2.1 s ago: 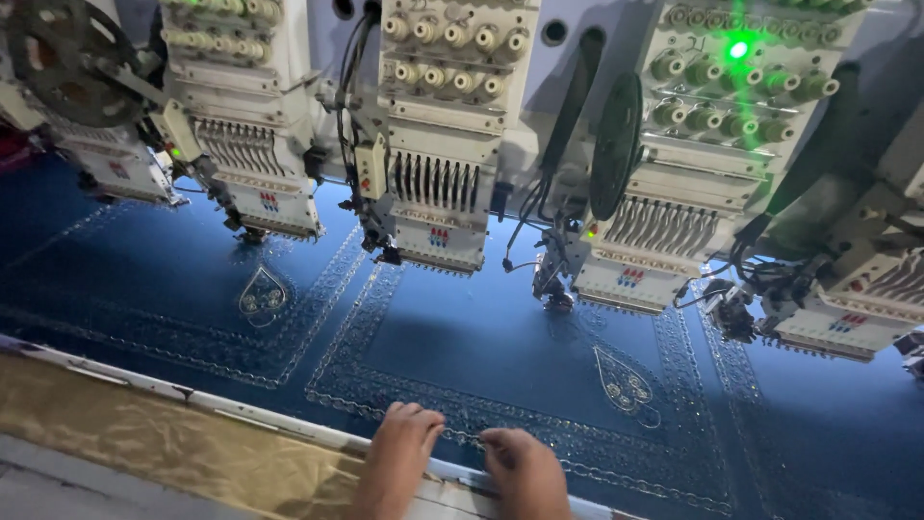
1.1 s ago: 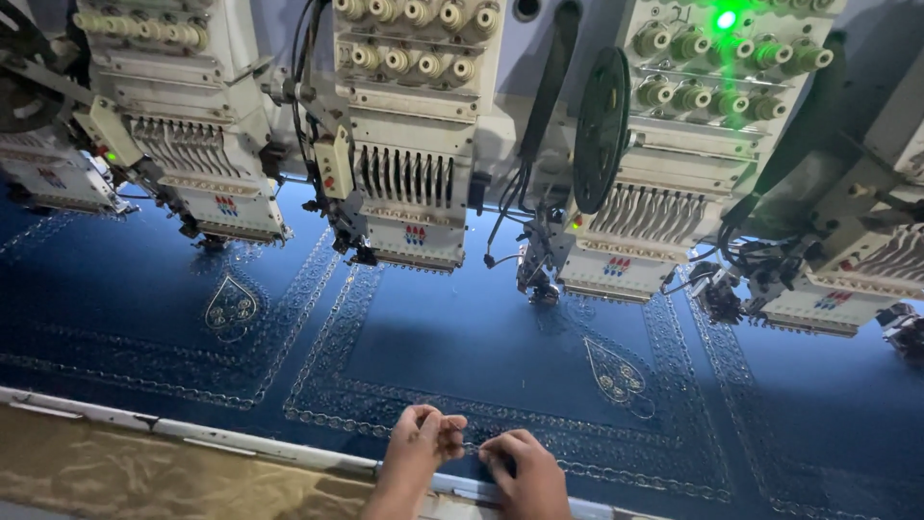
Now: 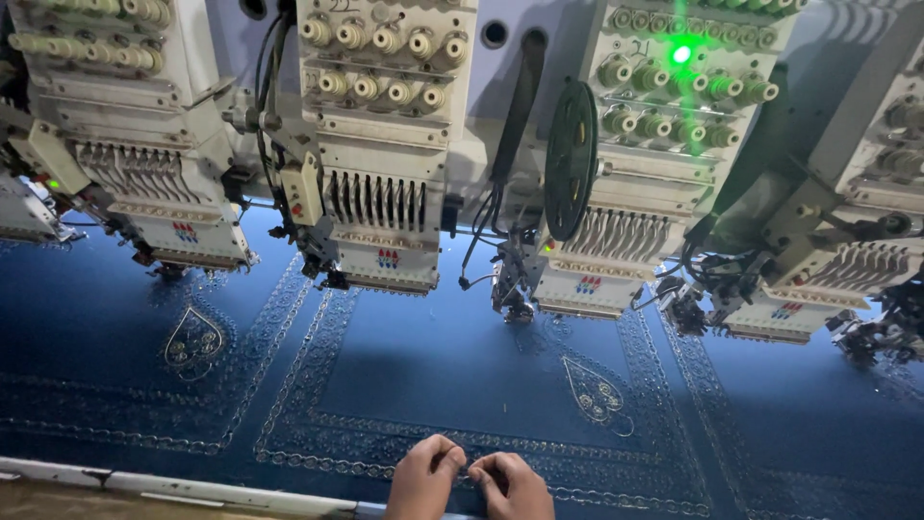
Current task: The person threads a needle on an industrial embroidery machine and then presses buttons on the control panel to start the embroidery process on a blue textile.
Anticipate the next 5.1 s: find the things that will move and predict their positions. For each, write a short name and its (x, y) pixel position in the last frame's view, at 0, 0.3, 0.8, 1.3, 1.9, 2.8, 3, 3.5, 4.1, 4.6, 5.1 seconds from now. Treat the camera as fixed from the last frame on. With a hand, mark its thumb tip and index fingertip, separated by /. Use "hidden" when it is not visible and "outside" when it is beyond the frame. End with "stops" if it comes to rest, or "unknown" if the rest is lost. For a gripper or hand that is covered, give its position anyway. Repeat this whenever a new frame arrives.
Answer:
left hand: (457, 454)/(458, 464) (451, 440)/(460, 455) (499, 498)/(505, 497) outside unknown
right hand: (473, 468)/(476, 474) (475, 471)/(476, 476) (517, 502)/(515, 517) outside unknown

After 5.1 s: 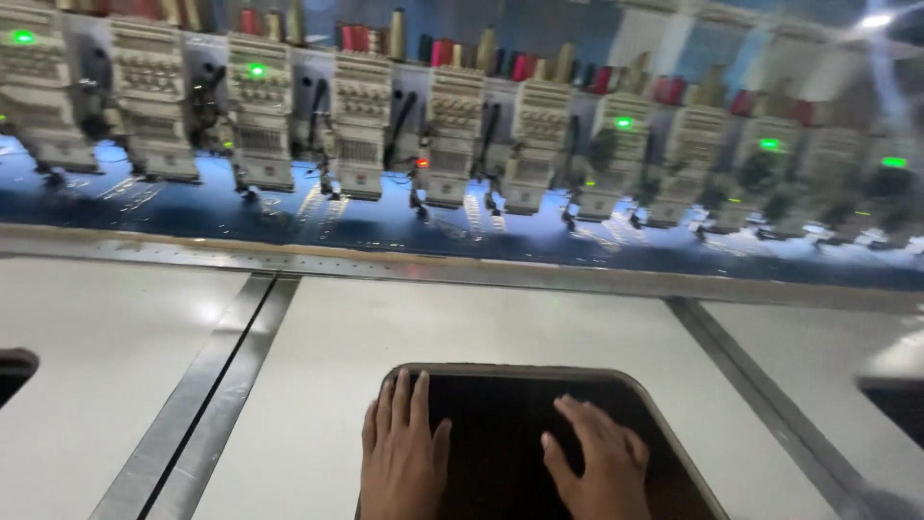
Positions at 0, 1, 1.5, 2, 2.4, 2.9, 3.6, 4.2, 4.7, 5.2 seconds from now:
thin embroidery thread: hidden hidden hidden hidden hidden (440, 189) (438, 203) (439, 201) (434, 198) (434, 211)
left hand: (446, 420)/(424, 375) (438, 202)/(423, 194) (430, 209)/(416, 200) (426, 197)/(422, 194) (434, 183)/(437, 183) (437, 181)/(439, 184) (440, 208)/(440, 212) (432, 196)/(431, 201) (430, 192)/(431, 197) (427, 203)/(431, 209)
right hand: (549, 441)/(559, 404) (464, 212)/(464, 203) (445, 200)/(446, 198) (442, 200)/(443, 200) (443, 182)/(442, 182) (441, 194)/(438, 198) (438, 210)/(429, 201) (446, 199)/(445, 204) (439, 199)/(438, 202) (441, 223)/(440, 225)

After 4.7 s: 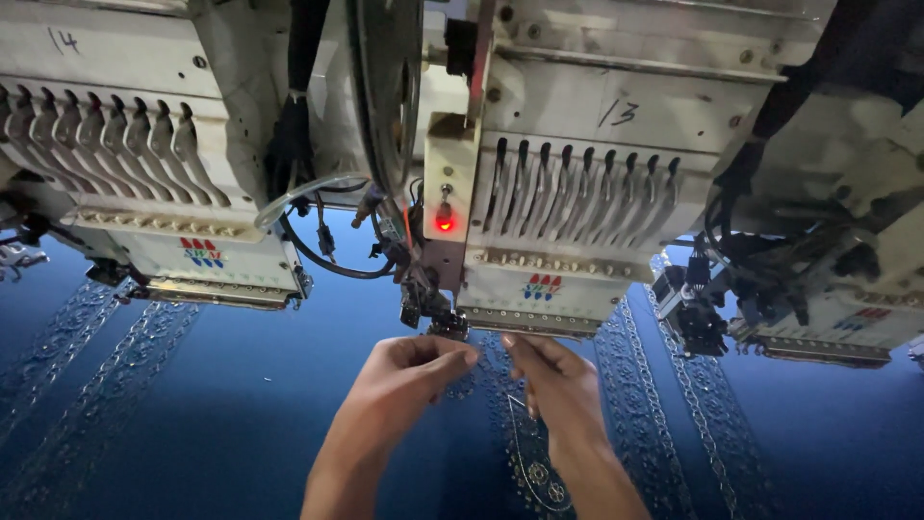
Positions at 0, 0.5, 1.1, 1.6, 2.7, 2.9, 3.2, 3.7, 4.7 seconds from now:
thin embroidery thread: (491, 348) (489, 406) (513, 413) (490, 386) (484, 366) (495, 375) (500, 373) (501, 370) (503, 349)
left hand: (473, 351)/(478, 365) (463, 361)/(479, 374) (506, 420)/(510, 416) (500, 394)/(504, 379) (466, 334)/(475, 386) (489, 336)/(468, 407) (493, 363)/(479, 389) (489, 367)/(490, 376) (478, 395)/(494, 335)
right hand: (510, 344)/(507, 343) (515, 499)/(512, 496) (505, 467)/(481, 347) (477, 429)/(465, 420) (507, 383)/(500, 393) (505, 386)/(501, 399) (508, 387)/(505, 398) (513, 383)/(503, 383) (508, 355)/(508, 355)

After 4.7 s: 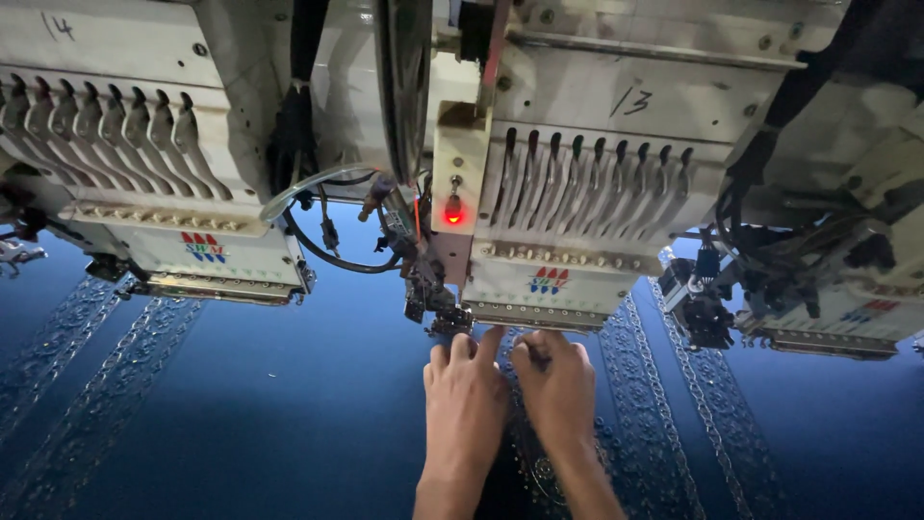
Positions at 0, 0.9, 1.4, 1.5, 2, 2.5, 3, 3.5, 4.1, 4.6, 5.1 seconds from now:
thin embroidery thread: (511, 339) (504, 336) (503, 334) (503, 335) (503, 336) (501, 334) (503, 335) (502, 360) (491, 417) (488, 366) (489, 360)
left hand: (487, 385)/(502, 325) (481, 370)/(491, 338) (482, 372)/(491, 338) (482, 373)/(491, 337) (482, 369)/(489, 337) (482, 369)/(489, 334) (482, 371)/(489, 336) (490, 341)/(495, 345) (483, 426)/(490, 428) (473, 359)/(477, 372) (478, 356)/(478, 371)
right hand: (517, 345)/(516, 346) (513, 343)/(511, 353) (512, 339)/(509, 349) (510, 339)/(511, 345) (515, 343)/(511, 345) (513, 343)/(509, 350) (516, 341)/(507, 353) (519, 396)/(520, 403) (487, 458)/(466, 352) (503, 375)/(495, 377) (501, 364)/(491, 364)

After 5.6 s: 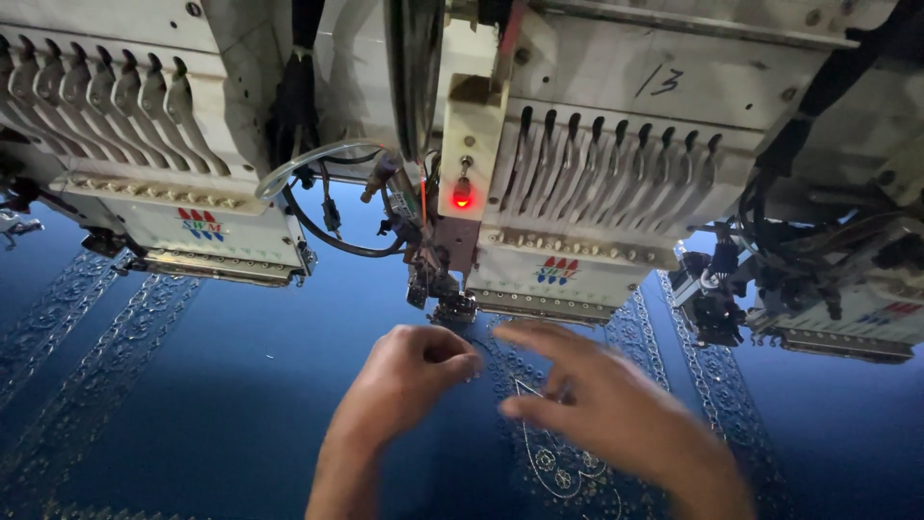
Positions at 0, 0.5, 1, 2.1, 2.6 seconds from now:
thin embroidery thread: (482, 358) (476, 346) (489, 368) (490, 340) (489, 346)
left hand: (477, 359)/(476, 371) (463, 344)/(463, 357) (476, 367)/(496, 372) (485, 323)/(470, 368) (472, 344)/(483, 356)
right hand: (502, 410)/(491, 326) (496, 351)/(485, 356) (462, 394)/(464, 320) (500, 349)/(488, 346) (497, 350)/(488, 348)

